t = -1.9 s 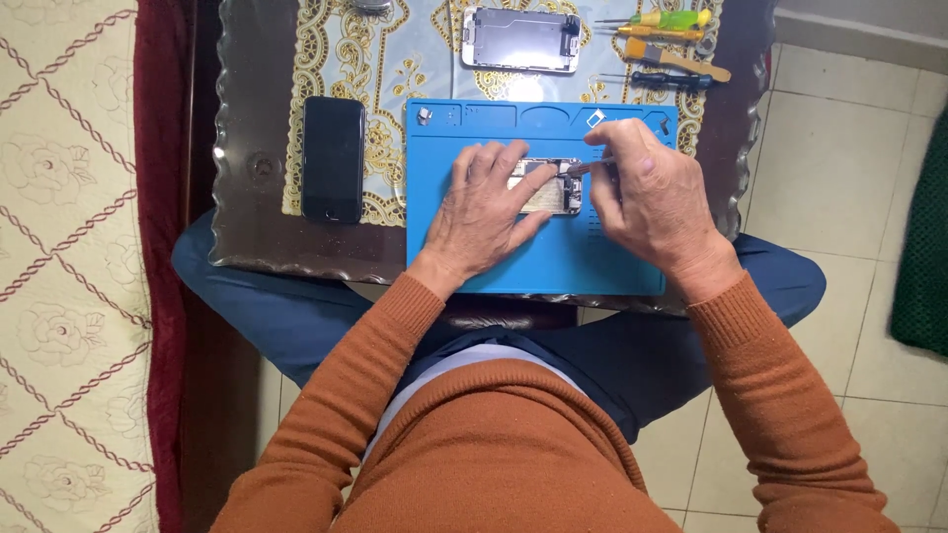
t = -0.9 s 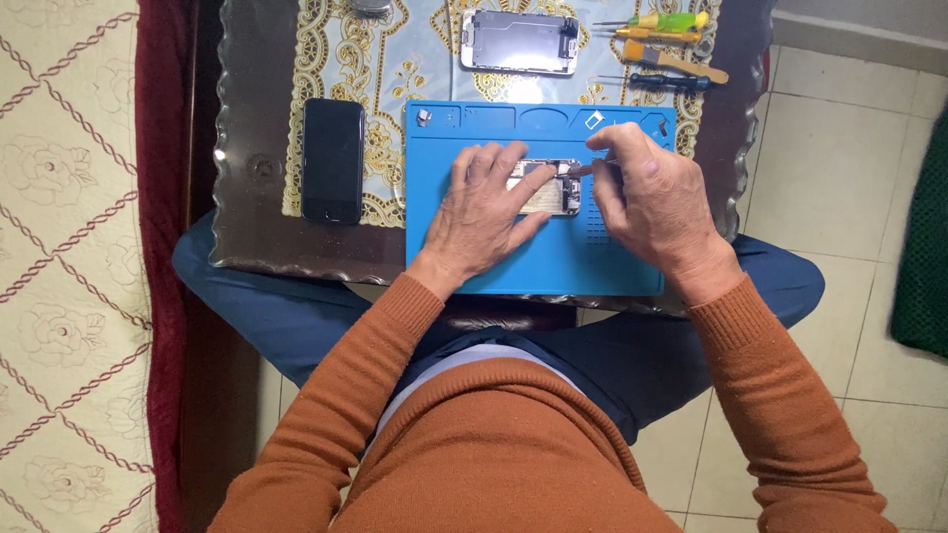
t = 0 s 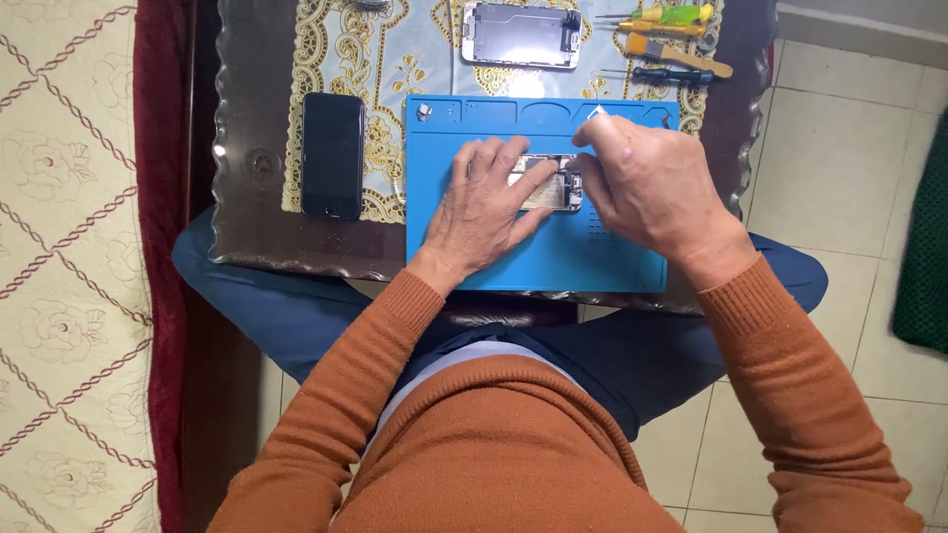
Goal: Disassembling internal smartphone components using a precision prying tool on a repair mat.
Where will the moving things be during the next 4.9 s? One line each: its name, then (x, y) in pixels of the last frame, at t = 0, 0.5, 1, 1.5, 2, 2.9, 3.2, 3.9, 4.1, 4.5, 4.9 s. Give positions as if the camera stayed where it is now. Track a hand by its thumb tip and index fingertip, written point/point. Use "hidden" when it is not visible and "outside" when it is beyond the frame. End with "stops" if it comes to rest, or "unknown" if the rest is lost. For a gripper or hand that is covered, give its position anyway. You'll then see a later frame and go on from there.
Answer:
rose-gold precision screwdriver: (590, 160) (583, 158) (589, 158) (588, 159) (590, 157) (593, 158) (593, 158) (595, 160) (608, 163) (626, 183) (617, 204)
left hand: (553, 204)/(547, 167) (554, 206)/(546, 166) (552, 205)/(547, 165) (552, 205)/(546, 167) (552, 204)/(546, 166) (550, 203)/(545, 165) (550, 205)/(545, 166) (549, 205)/(545, 166) (547, 208)/(546, 162) (527, 192)/(528, 193) (523, 203)/(536, 211)
right hand: (588, 149)/(582, 138) (582, 149)/(573, 127) (579, 154)/(576, 129) (587, 149)/(576, 123) (579, 152)/(575, 124) (596, 151)/(587, 125) (597, 150)/(585, 126) (601, 151)/(591, 125) (621, 153)/(610, 128) (647, 168)/(635, 154) (641, 190)/(627, 185)

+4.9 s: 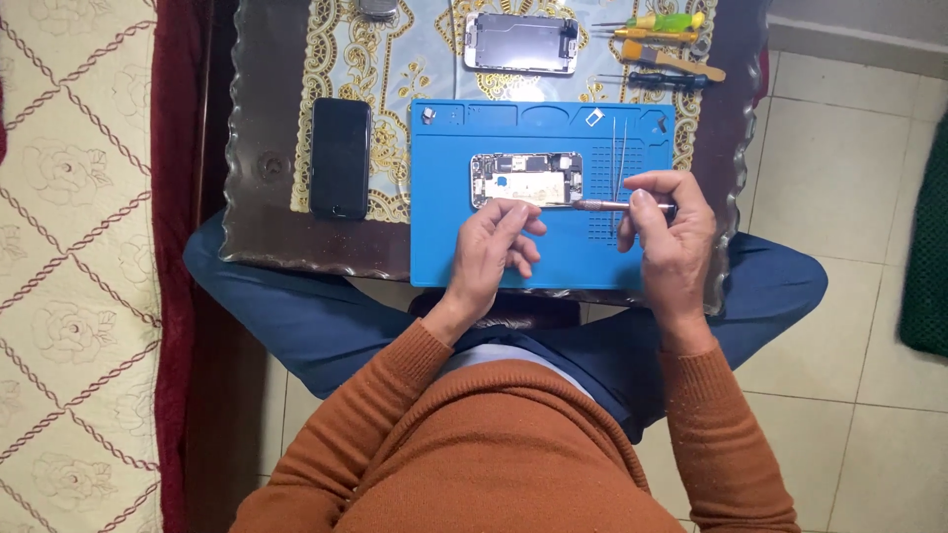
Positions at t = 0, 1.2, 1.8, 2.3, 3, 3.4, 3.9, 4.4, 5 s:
rose-gold precision screwdriver: (615, 206) (603, 215) (591, 217) (594, 219) (599, 219) (638, 194) (625, 188) (612, 187) (610, 187)
left hand: (522, 205)/(536, 212) (528, 205)/(537, 209) (524, 201)/(536, 212) (526, 203)/(538, 215) (525, 207)/(540, 214) (550, 166)/(549, 156) (564, 169)/(557, 160) stops
right hand: (639, 192)/(625, 186) (622, 200)/(608, 195) (604, 211)/(596, 216) (606, 210)/(598, 217) (607, 210)/(599, 219) (643, 185)/(640, 194) (629, 192)/(630, 189) (615, 191)/(613, 187) (612, 194)/(609, 187)

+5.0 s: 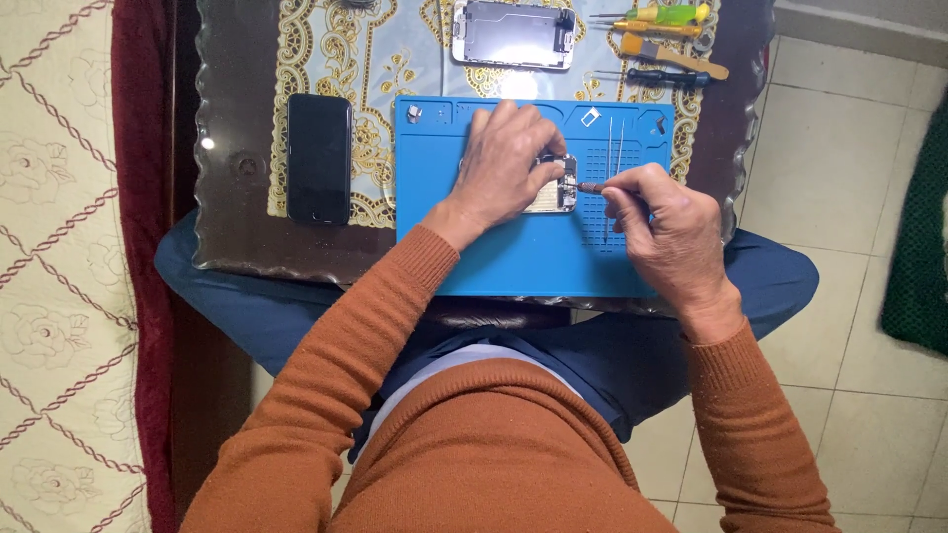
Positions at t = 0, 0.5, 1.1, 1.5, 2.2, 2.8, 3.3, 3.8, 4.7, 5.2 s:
rose-gold precision screwdriver: (609, 188) (607, 189) (598, 185) (582, 187) (585, 181) (584, 178) (585, 178) (587, 179) (589, 174) (616, 191)
left hand: (562, 166)/(555, 156) (563, 167)/(556, 156) (562, 165)/(555, 156) (560, 165)/(556, 155) (561, 166)/(554, 153) (561, 167)/(553, 154) (562, 166)/(554, 154) (562, 166)/(554, 154) (559, 163)/(553, 152) (531, 153)/(531, 140)
right hand: (610, 195)/(607, 189) (606, 196)/(604, 189) (603, 194)/(603, 191) (615, 191)/(599, 196) (590, 169)/(616, 177) (586, 157)/(626, 173) (584, 156)/(630, 169) (583, 164)/(634, 174) (593, 149)/(629, 171) (615, 195)/(617, 190)

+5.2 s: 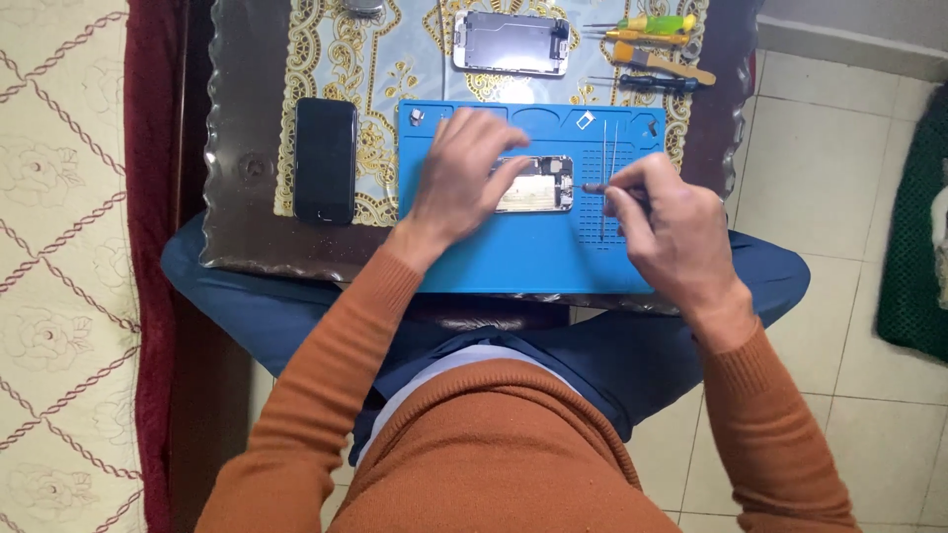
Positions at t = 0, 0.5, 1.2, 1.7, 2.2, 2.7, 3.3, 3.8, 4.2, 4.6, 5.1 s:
rose-gold precision screwdriver: (612, 190) (570, 215) (572, 210) (585, 213) (584, 216) (580, 220) (575, 222) (575, 222) (581, 222) (614, 180) (594, 174)
left hand: (530, 155)/(529, 142) (493, 222)/(493, 221) (496, 224)/(494, 226) (498, 203)/(511, 202) (507, 198)/(518, 206) (507, 200)/(515, 211) (504, 199)/(514, 210) (506, 200)/(514, 212) (497, 205)/(515, 215) (528, 252)/(533, 255) (527, 255)/(533, 258)
right hand: (610, 193)/(612, 189) (575, 223)/(570, 213) (583, 219)/(578, 210) (608, 218)/(603, 212) (603, 219)/(599, 216) (598, 225)/(594, 219) (593, 227)/(587, 222) (592, 230)/(588, 225) (600, 227)/(596, 223) (624, 178)/(623, 179) (600, 165)/(600, 168)

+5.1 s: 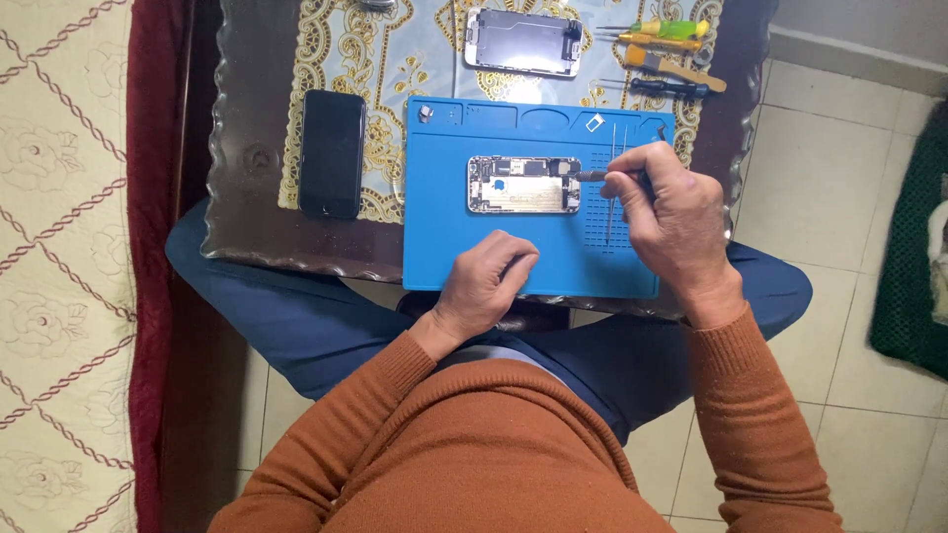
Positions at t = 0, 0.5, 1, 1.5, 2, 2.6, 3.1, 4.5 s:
rose-gold precision screwdriver: (604, 176) (600, 175) (599, 174) (595, 172) (588, 168) (590, 166) (588, 162) (580, 165)
left hand: (533, 255)/(539, 258) (535, 255)/(539, 258) (535, 256)/(541, 259) (535, 257)/(539, 258) (531, 257)/(539, 261) (550, 166)/(548, 161) (545, 171)/(556, 161) (544, 174)/(553, 157)
right hand: (611, 167)/(611, 170) (605, 166)/(604, 169) (604, 167)/(604, 170) (599, 172)/(601, 169) (591, 165)/(595, 162) (597, 170)/(600, 163) (597, 159)/(599, 154) (579, 156)/(609, 158)

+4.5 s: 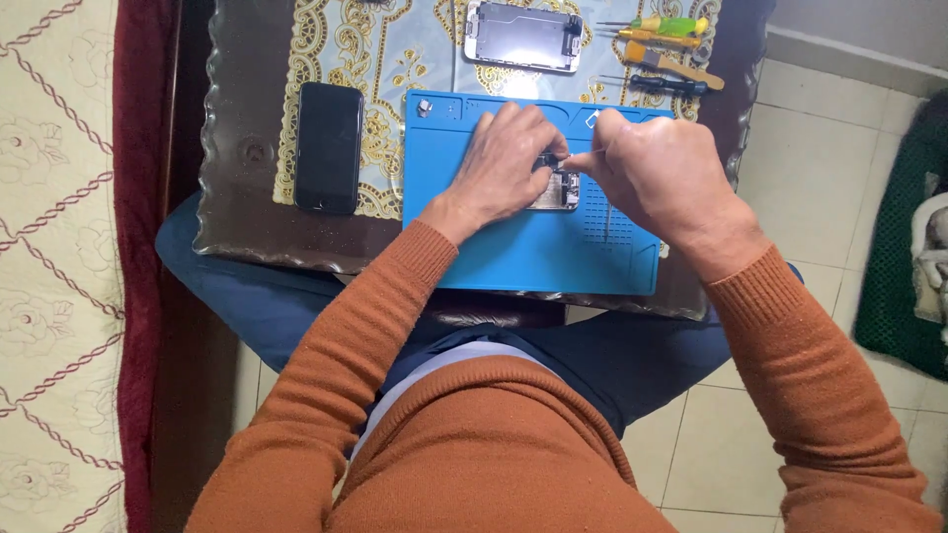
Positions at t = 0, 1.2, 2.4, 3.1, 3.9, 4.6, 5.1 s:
rose-gold precision screwdriver: (584, 161) (657, 191) (651, 202) (651, 207) (652, 204) (643, 186) (615, 170)
left hand: (546, 172)/(556, 155) (556, 152)/(558, 155) (566, 156)/(581, 149) (527, 203)/(538, 196) (534, 218)/(542, 208) stops
right hand: (583, 153)/(612, 155) (673, 198)/(666, 191) (660, 210)/(656, 202) (658, 212)/(656, 204) (665, 215)/(660, 205) (652, 187)/(654, 186) (618, 169)/(618, 169)

